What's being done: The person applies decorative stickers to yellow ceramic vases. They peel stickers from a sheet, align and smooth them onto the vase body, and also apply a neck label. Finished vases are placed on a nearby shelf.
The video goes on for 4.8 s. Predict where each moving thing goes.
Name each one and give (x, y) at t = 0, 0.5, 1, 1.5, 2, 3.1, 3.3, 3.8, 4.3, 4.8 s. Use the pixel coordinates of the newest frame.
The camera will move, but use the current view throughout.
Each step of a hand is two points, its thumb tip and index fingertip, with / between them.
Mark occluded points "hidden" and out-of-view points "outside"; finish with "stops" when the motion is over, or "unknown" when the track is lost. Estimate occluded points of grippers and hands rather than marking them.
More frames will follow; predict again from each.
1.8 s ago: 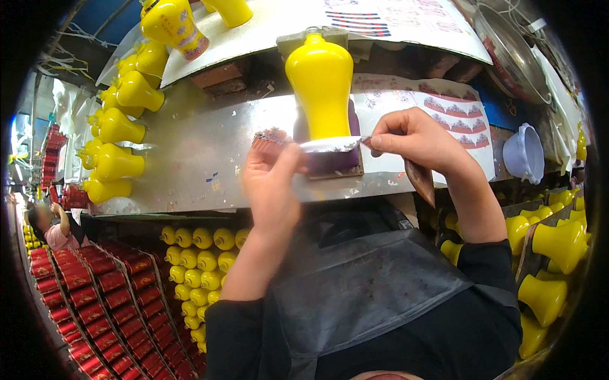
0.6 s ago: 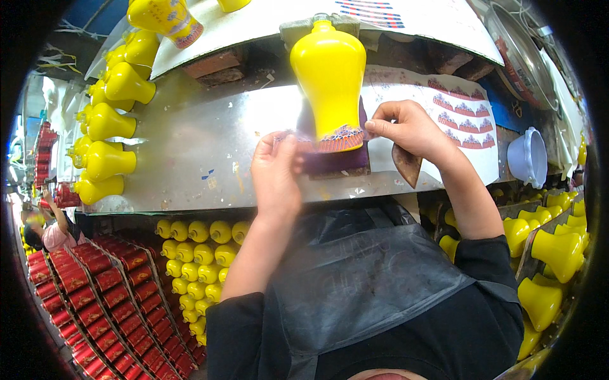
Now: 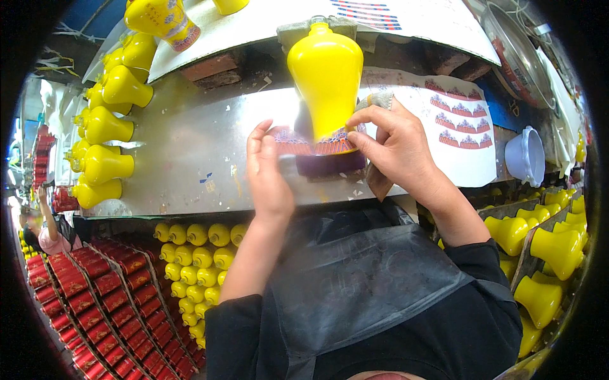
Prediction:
red and blue patterned decal strip: (322, 145) (338, 141) (341, 142) (343, 144) (341, 145) (332, 146) (337, 147) (345, 152) (346, 152) (338, 142)
brown scraper card: (380, 180) (391, 158) (374, 112) (362, 111) (402, 157) (397, 163) (385, 156) (387, 94) (388, 100) (381, 182)
left hand: (276, 136)/(271, 122) (334, 136)/(310, 107) (331, 138)/(309, 110) (336, 142)/(309, 111) (330, 142)/(306, 112) (283, 130)/(280, 106) (315, 131)/(290, 94) (336, 135)/(303, 94) (335, 133)/(302, 92) (327, 131)/(298, 96)
right hand: (356, 134)/(356, 123) (377, 100)/(369, 113) (377, 104)/(373, 91) (365, 106)/(358, 92) (362, 109)/(358, 107) (383, 117)/(382, 99) (365, 109)/(368, 81) (360, 46)/(346, 36) (362, 53)/(344, 38) (347, 136)/(350, 100)

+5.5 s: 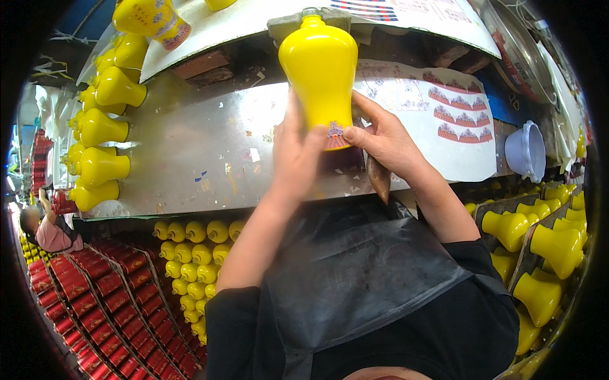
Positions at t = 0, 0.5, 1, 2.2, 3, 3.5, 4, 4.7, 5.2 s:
red and blue patterned decal strip: (334, 137) (335, 137) (339, 140) (336, 135) (341, 134) (335, 129) (334, 121) (337, 137) (338, 137)
brown scraper card: (379, 177) (378, 177) (346, 111) (351, 208) (358, 183) (354, 179) (362, 176) (380, 187) (383, 174)
left hand: (322, 122)/(295, 83) (320, 128)/(294, 86) (325, 137)/(299, 87) (322, 166)/(309, 131) (328, 168)/(314, 129) (329, 161)/(301, 121) (326, 152)/(313, 122) (331, 139)/(308, 91) (328, 132)/(297, 96)
right hand: (344, 130)/(348, 90) (345, 130)/(348, 94) (357, 117)/(352, 96) (352, 172)/(357, 122) (341, 146)/(357, 85) (333, 139)/(359, 74) (335, 135)/(355, 71) (375, 142)/(372, 104) (359, 130)/(357, 142)

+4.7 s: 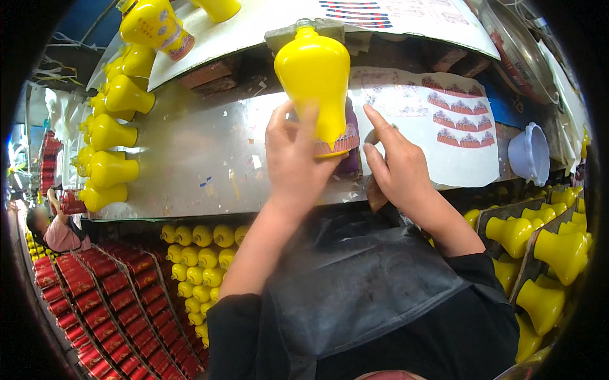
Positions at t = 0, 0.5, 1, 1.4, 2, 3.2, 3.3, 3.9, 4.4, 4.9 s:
brown scraper card: (377, 193) (380, 180) (371, 180) (383, 175) (364, 180) (367, 172) (370, 170) (364, 178) stops
left hand: (329, 146)/(304, 100) (324, 140)/(296, 105) (339, 155)/(311, 112) (326, 154)/(296, 108) (320, 139)/(292, 100) (320, 137)/(293, 104) (317, 136)/(292, 104) (309, 140)/(295, 108) stops
right hand: (372, 148)/(368, 111) (355, 137)/(354, 149) (340, 137)/(342, 107) (348, 135)/(342, 117) (337, 133)/(339, 105) (338, 129)/(338, 102) (339, 128)/(337, 102) (332, 133)/(337, 105) stops

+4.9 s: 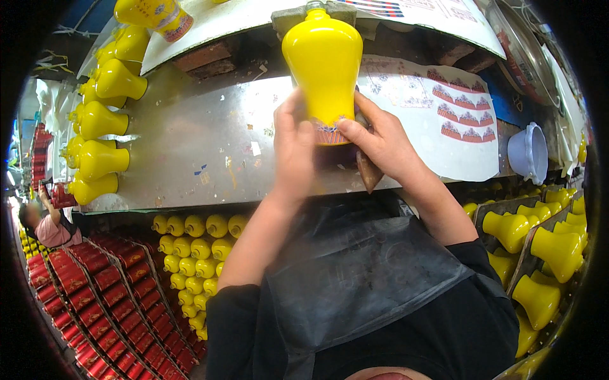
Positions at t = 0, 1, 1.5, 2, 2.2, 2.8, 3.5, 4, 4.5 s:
brown scraper card: (369, 168) (378, 169) (375, 171) (376, 170) (383, 125) (374, 117) (365, 109) (345, 123) (364, 136)
left hand: (315, 122)/(297, 88) (320, 130)/(302, 90) (324, 134)/(302, 91) (332, 137)/(304, 92) (338, 138)/(302, 90) (344, 139)/(305, 90) (335, 148)/(305, 91) (334, 149)/(306, 93) (337, 142)/(321, 90)
right hand: (343, 121)/(343, 92) (350, 119)/(349, 88) (347, 124)/(349, 91) (348, 121)/(349, 89) (372, 106)/(364, 88) (336, 119)/(301, 106) (372, 119)/(369, 95) (356, 128)/(346, 104) (363, 136)/(363, 112)

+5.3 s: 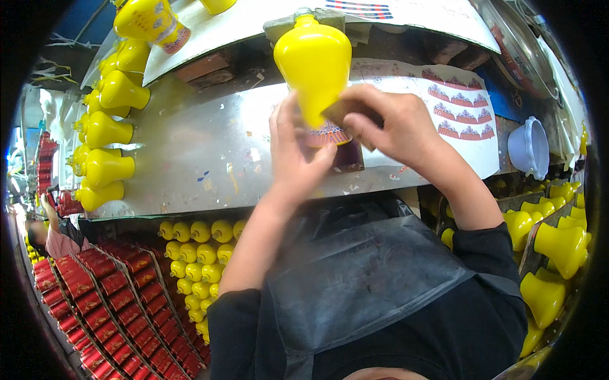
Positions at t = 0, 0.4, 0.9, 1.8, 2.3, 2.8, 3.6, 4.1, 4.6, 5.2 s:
red and blue patterned decal strip: (326, 135) (325, 135) (324, 133) (328, 135) (335, 131) (331, 135) (327, 134) (330, 130) (341, 134) (331, 134)
brown scraper card: (348, 111) (362, 148) (367, 161) (330, 111) (347, 121) (364, 131) (360, 150) (354, 151) (327, 121) (348, 94)
left hand: (333, 144)/(297, 91) (327, 139)/(304, 91) (333, 137)/(293, 93) (333, 142)/(296, 92) (340, 143)/(311, 94) (331, 135)/(316, 94) (329, 135)/(302, 86) (332, 136)/(306, 86) (332, 140)/(294, 88) (338, 141)/(303, 85)
right hand: (354, 121)/(348, 97) (366, 137)/(360, 122) (353, 126)/(345, 108) (346, 115)/(335, 99) (353, 152)/(337, 144) (363, 131)/(364, 111) (366, 136)/(367, 120) (361, 141)/(355, 124) (349, 122)/(335, 108) (358, 111)/(347, 92)

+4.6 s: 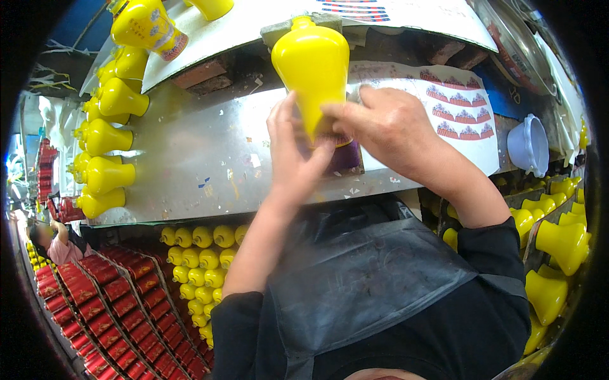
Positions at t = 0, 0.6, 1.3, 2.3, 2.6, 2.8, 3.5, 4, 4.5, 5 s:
red and blue patterned decal strip: (341, 139) (331, 138) (339, 137) (343, 132) (341, 136) (334, 138) (309, 144) (306, 141) (312, 139) (317, 141)
brown scraper card: (326, 126) (346, 98) (356, 117) (351, 110) (350, 108) (353, 107) (344, 123) (342, 120) (346, 95) (346, 110)
left hand: (331, 144)/(292, 93) (337, 145)/(302, 90) (331, 131)/(287, 92) (297, 122)/(295, 92) (330, 143)/(298, 94) (345, 145)/(299, 90) (332, 145)/(285, 91) (308, 146)/(297, 97) (302, 143)/(301, 100) (338, 150)/(289, 97)
right hand: (348, 127)/(334, 113) (357, 115)/(345, 97) (364, 130)/(364, 121) (335, 177)/(316, 167) (353, 126)/(342, 108) (361, 114)/(357, 95) (342, 120)/(337, 97) (341, 116)/(341, 89) (342, 102)/(343, 73) (348, 111)/(347, 89)

